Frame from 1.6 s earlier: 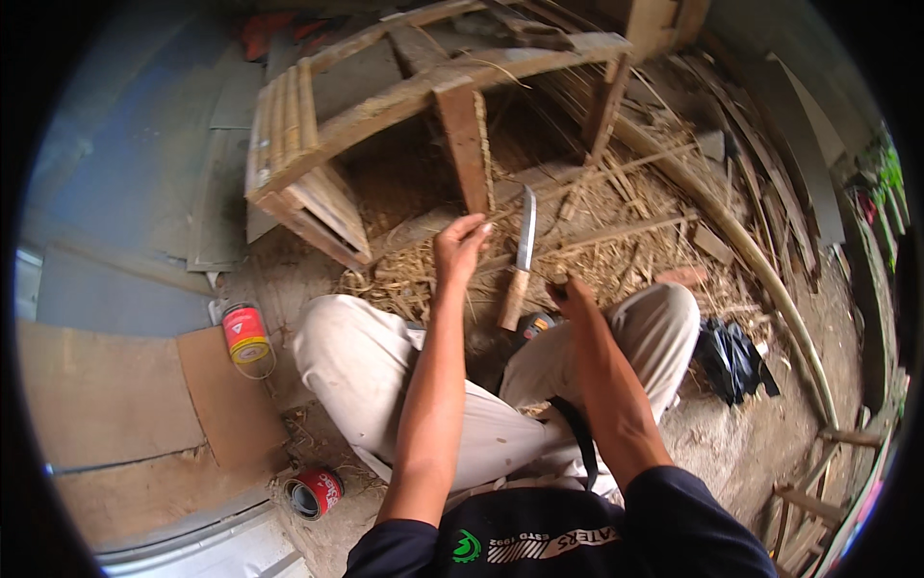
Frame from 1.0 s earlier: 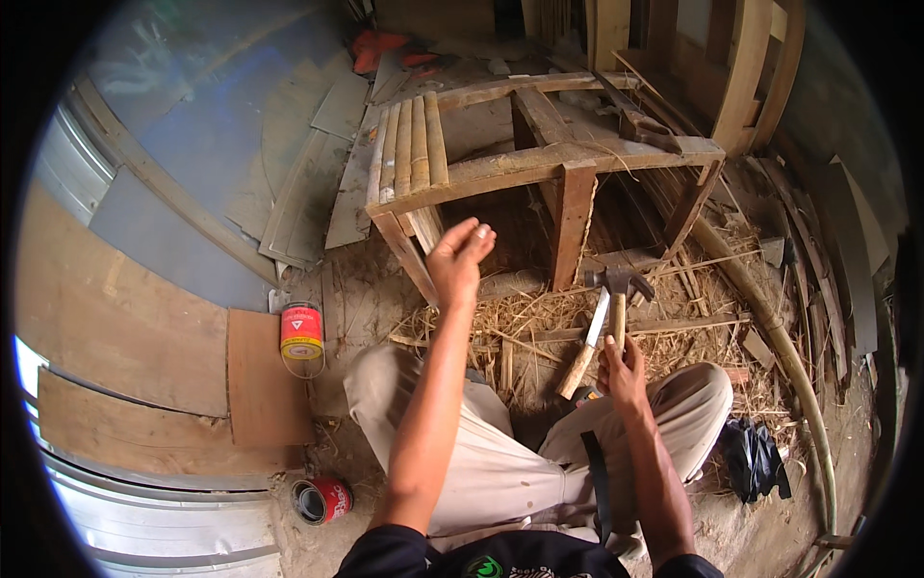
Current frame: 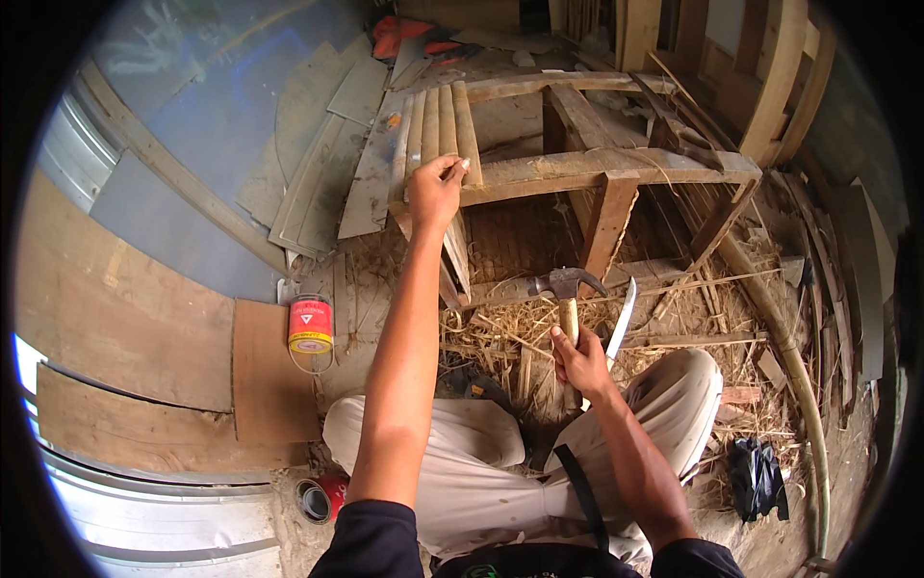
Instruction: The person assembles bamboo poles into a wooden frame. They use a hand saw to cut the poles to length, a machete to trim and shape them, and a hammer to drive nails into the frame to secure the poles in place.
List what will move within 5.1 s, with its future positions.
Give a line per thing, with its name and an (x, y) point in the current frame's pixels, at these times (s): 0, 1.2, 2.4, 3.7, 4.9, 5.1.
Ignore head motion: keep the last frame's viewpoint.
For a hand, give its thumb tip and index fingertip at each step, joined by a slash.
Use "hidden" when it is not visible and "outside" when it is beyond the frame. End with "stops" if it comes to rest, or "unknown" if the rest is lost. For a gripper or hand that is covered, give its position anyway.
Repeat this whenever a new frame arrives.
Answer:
claw hammer with wooden handle: (569, 318) (569, 323) (569, 324) (498, 151) (497, 129) (495, 140)
left hand: (465, 162)/(462, 163) (466, 157)/(460, 161) (469, 165)/(459, 168) (472, 173)/(464, 176) (494, 187)/(461, 162) (494, 188)/(460, 164)
right hand: (555, 327)/(558, 342) (554, 335)/(560, 350) (556, 336)/(562, 353) (502, 172)/(524, 175) (501, 154)/(522, 154) (500, 158)/(522, 158)

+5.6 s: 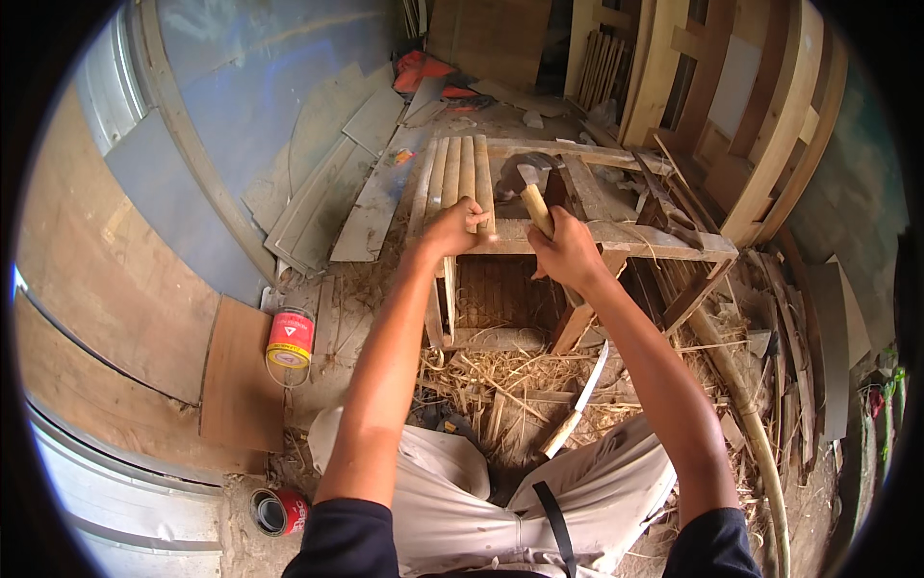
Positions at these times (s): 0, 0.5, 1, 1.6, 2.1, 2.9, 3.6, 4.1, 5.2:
claw hammer with wooden handle: (537, 207) (532, 224) (538, 186) (525, 224) (548, 200) (551, 177) (520, 207) (541, 276) (475, 421)
left hand: (494, 235)/(476, 215) (493, 209)/(487, 178) (495, 206)/(490, 183) (492, 198)/(490, 185) (491, 201)/(491, 183) (484, 196)/(490, 186) (483, 195)/(484, 189) (479, 223)/(479, 205) (377, 414)/(379, 408)
right hand: (528, 228)/(544, 237) (526, 237)/(543, 248) (528, 205)/(542, 219) (521, 228)/(537, 247) (535, 218)/(549, 237) (539, 193)/(551, 219) (515, 213)/(540, 225) (531, 283)/(534, 305) (468, 418)/(471, 428)

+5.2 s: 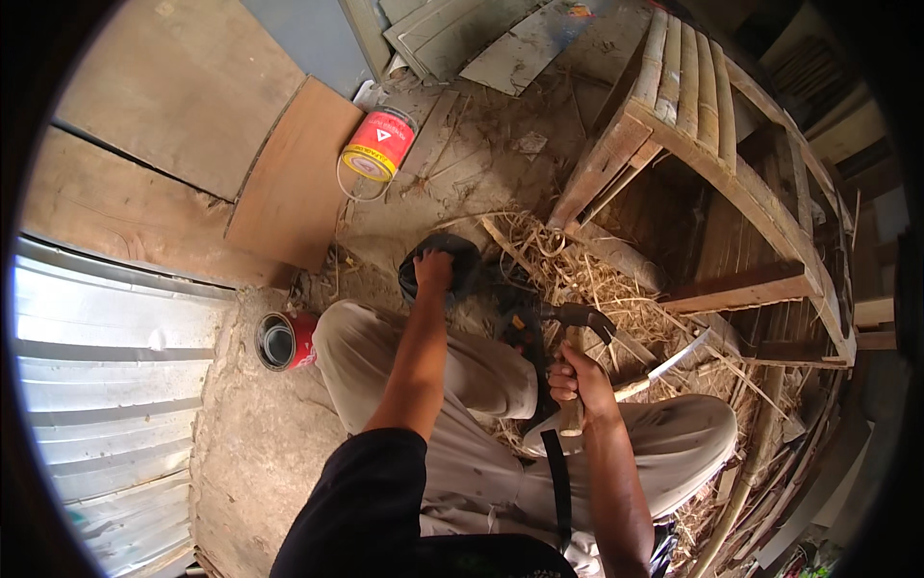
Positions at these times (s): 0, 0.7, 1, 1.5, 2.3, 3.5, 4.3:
claw hammer with wooden handle: (572, 351) (558, 333) (561, 330) (559, 331) (570, 325) (663, 273) (755, 103)
small metal nail: hidden hidden (441, 258) (430, 257) (459, 239) hidden hidden
left hand: (445, 265)/(450, 259) (439, 265)/(446, 254) (441, 257)/(445, 254) (427, 260)/(430, 254) (448, 248)/(448, 234) (477, 209)/(485, 206) (678, 48)/(676, 58)
right hand: (565, 342)/(563, 356) (544, 326)/(546, 345) (546, 320)/(549, 337) (543, 307)/(547, 321) (554, 305)/(555, 312) (637, 277)/(635, 281) (744, 97)/(744, 100)

